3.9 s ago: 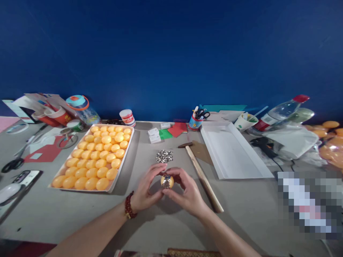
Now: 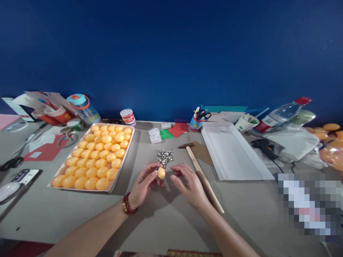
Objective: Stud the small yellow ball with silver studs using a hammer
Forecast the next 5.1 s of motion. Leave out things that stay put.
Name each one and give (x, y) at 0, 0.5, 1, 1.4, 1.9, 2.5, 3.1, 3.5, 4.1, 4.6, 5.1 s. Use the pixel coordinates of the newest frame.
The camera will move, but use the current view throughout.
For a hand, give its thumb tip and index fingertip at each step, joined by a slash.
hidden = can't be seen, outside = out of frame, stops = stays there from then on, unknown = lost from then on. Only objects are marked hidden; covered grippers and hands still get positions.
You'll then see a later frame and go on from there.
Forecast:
silver stud: hidden hidden (174, 166) (171, 171) (171, 173) (169, 177) stops
left hand: (157, 172)/(161, 167) (156, 170)/(158, 165) (160, 176)/(161, 165) (160, 178)/(163, 166) (155, 167)/(163, 165) (155, 165)/(163, 171) (161, 178)/(163, 164) (164, 182)/(165, 170) (161, 179)/(163, 164) (155, 169)/(163, 163) (156, 169)/(162, 166)
right hand: (172, 176)/(170, 171) (174, 173)/(170, 162) (177, 169)/(174, 168) (175, 173)/(173, 173) (174, 173)/(175, 173) (173, 179)/(173, 180) (170, 181)/(170, 182) (170, 182)/(170, 183) (169, 183)/(170, 182) stops

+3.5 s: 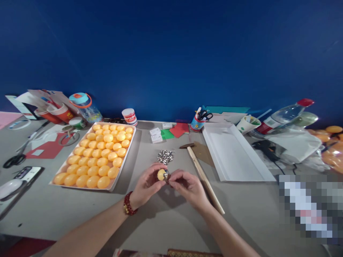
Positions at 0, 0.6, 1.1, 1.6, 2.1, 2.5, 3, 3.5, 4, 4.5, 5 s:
left hand: (165, 182)/(166, 170) (162, 179)/(164, 164) (156, 169)/(164, 163) (157, 168)/(164, 166) (161, 174)/(165, 163) (162, 178)/(165, 169) (165, 184)/(168, 170) stops

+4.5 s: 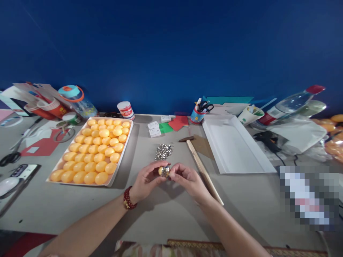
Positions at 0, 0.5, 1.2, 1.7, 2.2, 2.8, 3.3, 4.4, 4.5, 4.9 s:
small yellow ball with silver studs: (165, 171) (164, 171) (164, 171) (164, 171) (164, 171) (164, 171) (161, 169) (156, 167) (155, 167) (156, 161)
wooden-handled hammer: (202, 168) (202, 168) (202, 168) (202, 168) (202, 168) (202, 168) (202, 168) (197, 166) (197, 167) (195, 176)
left hand: (164, 178)/(166, 164) (164, 176)/(166, 165) (165, 175)/(166, 165) (165, 175)/(166, 165) (164, 175)/(166, 166) (165, 176)/(166, 167) (160, 173)/(164, 162) (158, 171)/(160, 162) (158, 170)/(159, 161) (155, 167)/(157, 155)
right hand: (172, 173)/(172, 177) (171, 173)/(172, 177) (171, 173)/(172, 176) (169, 172)/(171, 176) (170, 173)/(171, 178) (168, 173)/(171, 178) (187, 160)/(187, 156) (194, 160)/(190, 150) (193, 160)/(189, 150) (188, 164)/(183, 153)

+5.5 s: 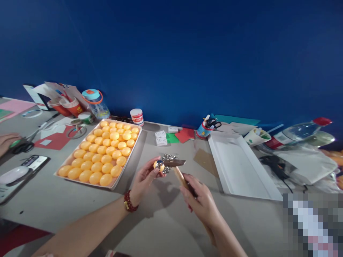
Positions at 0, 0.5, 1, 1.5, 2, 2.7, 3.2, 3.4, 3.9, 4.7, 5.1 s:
small yellow ball with silver studs: (159, 166) (159, 166) (159, 166) (159, 166) (159, 166) (159, 173) (162, 173) (158, 167) (162, 170) (160, 175) (164, 177)
wooden-handled hammer: (193, 196) (191, 197) (189, 198) (190, 199) (193, 199) (192, 198) (195, 202) (191, 204) (198, 204) (209, 187) (206, 183)
left hand: (157, 169)/(159, 158) (157, 169)/(159, 158) (158, 170)/(159, 158) (157, 170)/(159, 158) (156, 169)/(159, 158) (160, 173)/(163, 167) (160, 177)/(163, 165) (156, 169)/(159, 158) (161, 174)/(163, 165) (156, 171)/(162, 168) (162, 177)/(165, 169)
right hand: (182, 186)/(177, 178) (181, 186)/(176, 179) (180, 188)/(175, 181) (180, 188)/(176, 181) (183, 186)/(178, 178) (181, 185)/(178, 177) (181, 187)/(176, 180) (178, 189)/(175, 182) (183, 182)/(180, 174) (202, 169)/(202, 162) (190, 167)/(185, 164)

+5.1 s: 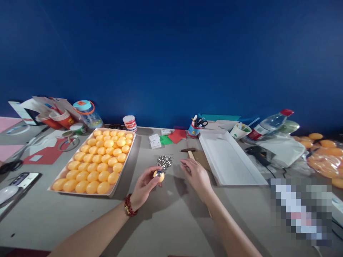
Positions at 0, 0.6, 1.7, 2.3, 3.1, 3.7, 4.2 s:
silver stud: hidden (171, 158) (169, 178) stops
left hand: (158, 177)/(160, 169) (160, 178)/(161, 169) (160, 180)/(162, 168) (163, 183)/(163, 171) stops
right hand: (183, 165)/(179, 162) (175, 157)/(173, 158) (172, 175)/(173, 177) (169, 179)/(170, 183) stops

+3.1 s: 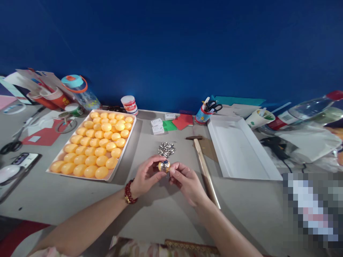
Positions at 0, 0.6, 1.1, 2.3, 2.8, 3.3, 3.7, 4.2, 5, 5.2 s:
small yellow ball with silver studs: (164, 166) (164, 166) (164, 166) (165, 167) (165, 167) (164, 167) (165, 168) (165, 167) (157, 160) (154, 157)
wooden-handled hammer: (205, 170) (205, 170) (205, 170) (205, 170) (205, 170) (205, 170) (205, 170) (205, 170) (207, 171) (196, 186)
left hand: (165, 173)/(165, 160) (165, 174)/(165, 160) (165, 174)/(165, 161) (165, 174)/(165, 161) (166, 174)/(165, 162) (166, 174)/(165, 162) (166, 174)/(165, 162) (165, 174)/(166, 161) (159, 165)/(159, 154) (157, 162)/(157, 151)
right hand: (171, 170)/(172, 172) (171, 169)/(172, 172) (171, 169)/(172, 172) (172, 169)/(172, 173) (172, 168)/(172, 173) (172, 169)/(172, 173) (171, 169)/(172, 173) (173, 169)/(173, 172) (201, 155)/(202, 143) (185, 167)/(185, 155)

